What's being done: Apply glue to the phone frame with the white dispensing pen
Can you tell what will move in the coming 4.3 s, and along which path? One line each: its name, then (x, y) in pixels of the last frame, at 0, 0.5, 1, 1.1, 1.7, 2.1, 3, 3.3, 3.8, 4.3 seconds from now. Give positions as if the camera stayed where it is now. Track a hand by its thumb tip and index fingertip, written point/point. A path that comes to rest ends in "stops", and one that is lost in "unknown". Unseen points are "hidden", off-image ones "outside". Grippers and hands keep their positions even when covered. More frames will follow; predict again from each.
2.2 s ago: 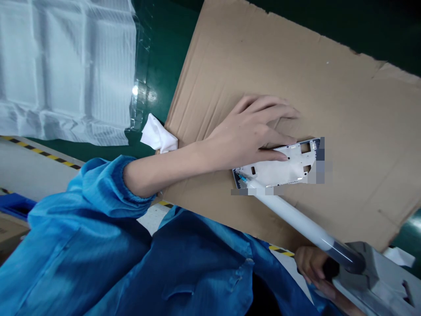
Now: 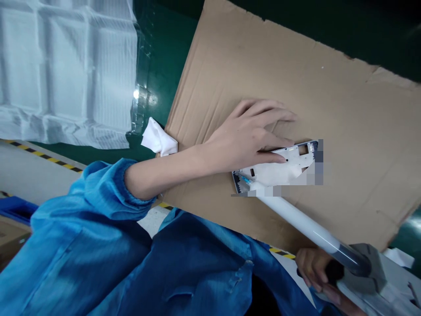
phone frame: (277, 169) (264, 171) (274, 174) (278, 171) (277, 168) (291, 168) stops
white glue dispensing gun: hidden hidden hidden (316, 229) (313, 224) hidden hidden (308, 234) stops
left hand: (280, 158)/(291, 147) (271, 157)/(305, 135) (284, 159)/(304, 134) (288, 158)/(303, 131) (290, 151)/(309, 126) (294, 146)/(294, 122) (289, 149)/(292, 127) stops

